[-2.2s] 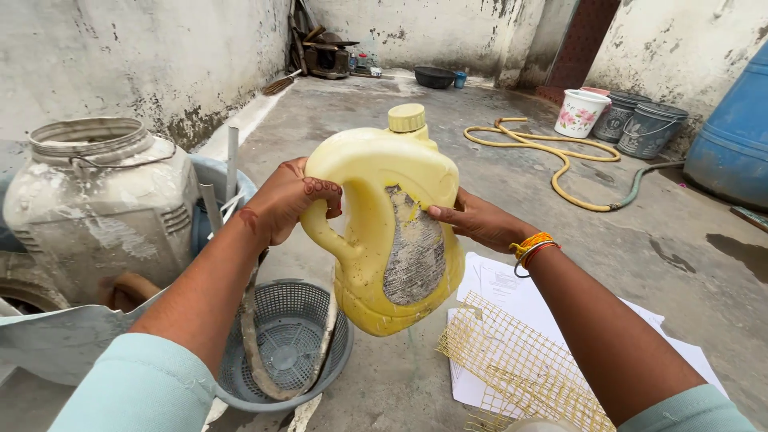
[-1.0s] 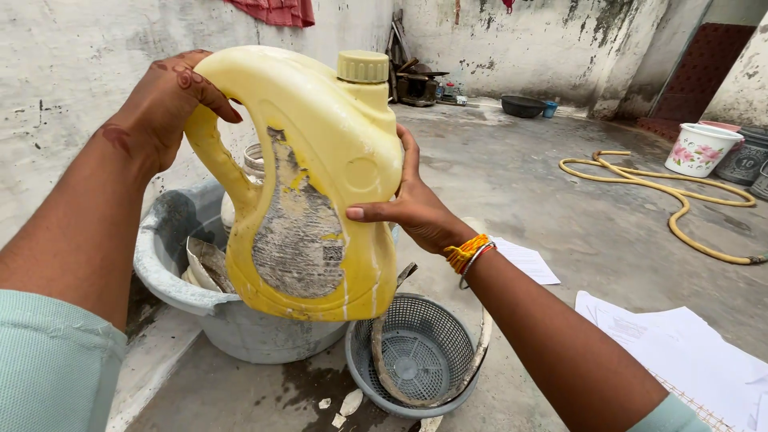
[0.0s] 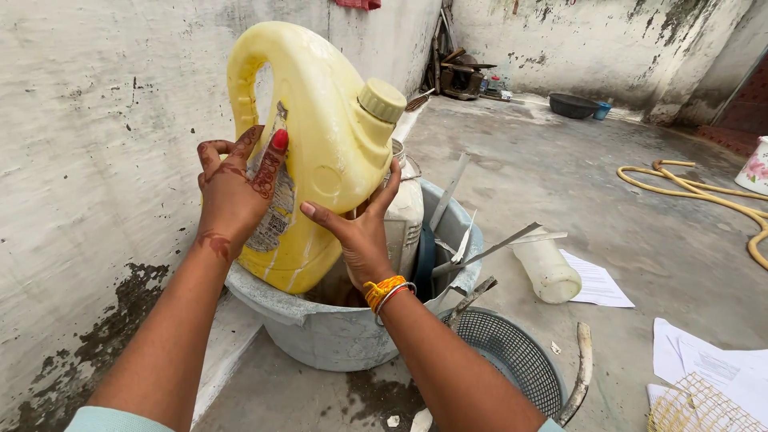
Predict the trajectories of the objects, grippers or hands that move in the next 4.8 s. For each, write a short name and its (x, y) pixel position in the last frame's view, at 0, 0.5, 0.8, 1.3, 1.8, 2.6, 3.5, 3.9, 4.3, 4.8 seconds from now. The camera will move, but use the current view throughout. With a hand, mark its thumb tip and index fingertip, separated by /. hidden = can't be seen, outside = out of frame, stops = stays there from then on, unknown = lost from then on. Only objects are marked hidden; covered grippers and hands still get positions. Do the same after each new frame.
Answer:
yellow plastic jug: (306, 162) (314, 198) (317, 215) (316, 221) (311, 218) (302, 225) stops
left hand: (282, 143)/(258, 131) (325, 263)/(298, 176) (302, 286)/(308, 207) (312, 284)/(300, 224) (345, 298)/(342, 240) (466, 311)/(467, 274) (605, 326)/(591, 299) (592, 308)/(578, 280) (572, 287)/(553, 259) (562, 295)/(556, 263)
right hand: (307, 206)/(393, 156) (366, 221)/(412, 184) (375, 232)/(423, 207) (365, 263)/(406, 224) (380, 297)/(411, 249) (517, 347)/(501, 293) (606, 319)/(612, 288) (594, 307)/(601, 275) (571, 297)/(587, 271) (568, 300)/(580, 265)

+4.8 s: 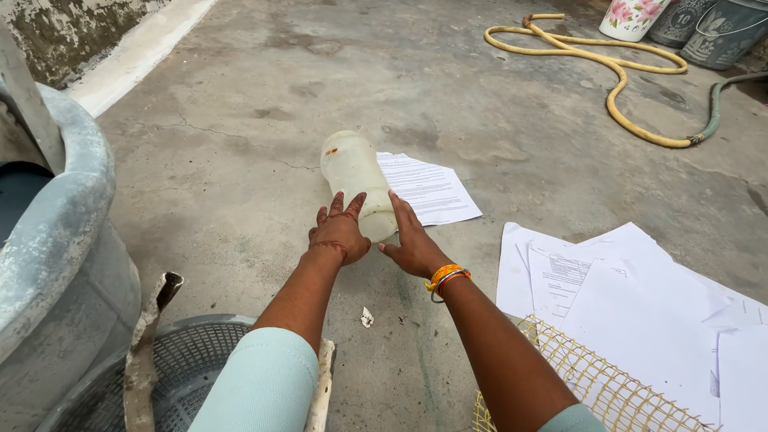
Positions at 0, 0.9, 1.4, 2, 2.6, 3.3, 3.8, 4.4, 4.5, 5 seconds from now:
translucent plastic jar: (358, 184) (378, 183) (387, 193) (380, 230) (376, 231) (329, 153) (221, 33) outside outside outside
left hand: (368, 244)/(360, 193) (364, 260)/(365, 201) (370, 293)/(371, 241) (376, 277)/(340, 174) (368, 281)/(338, 175) (336, 219)/(242, 86) (101, 118)/outside outside outside outside
right hand: (379, 249)/(394, 190) (396, 256)/(380, 196) (413, 287)/(394, 243) (415, 258)/(411, 188) (407, 270)/(395, 204) (363, 225)/(371, 123) (105, 156)/outside outside outside outside

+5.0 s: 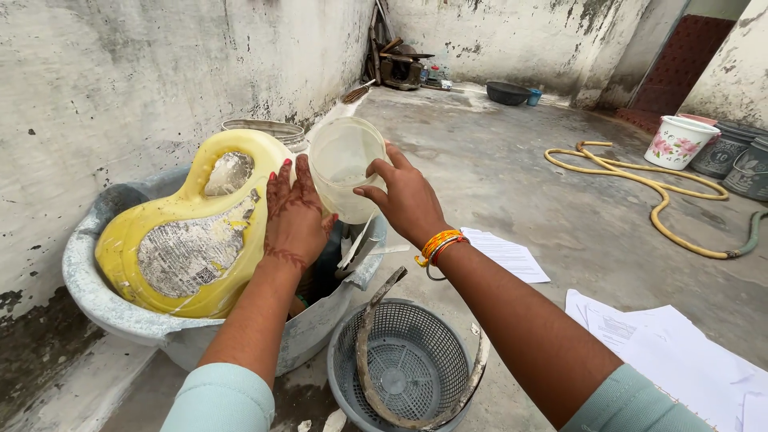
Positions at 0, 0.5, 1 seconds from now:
yellow plastic jug: (204, 234) (207, 234) (175, 229)
translucent plastic jar: (349, 169) (342, 174) (335, 199)
left hand: (334, 215)/(299, 157) (332, 235)/(308, 178) (295, 228)/(276, 180)
right hand: (356, 193)/(373, 179) (355, 203)/(370, 187) (360, 236)/(368, 218)

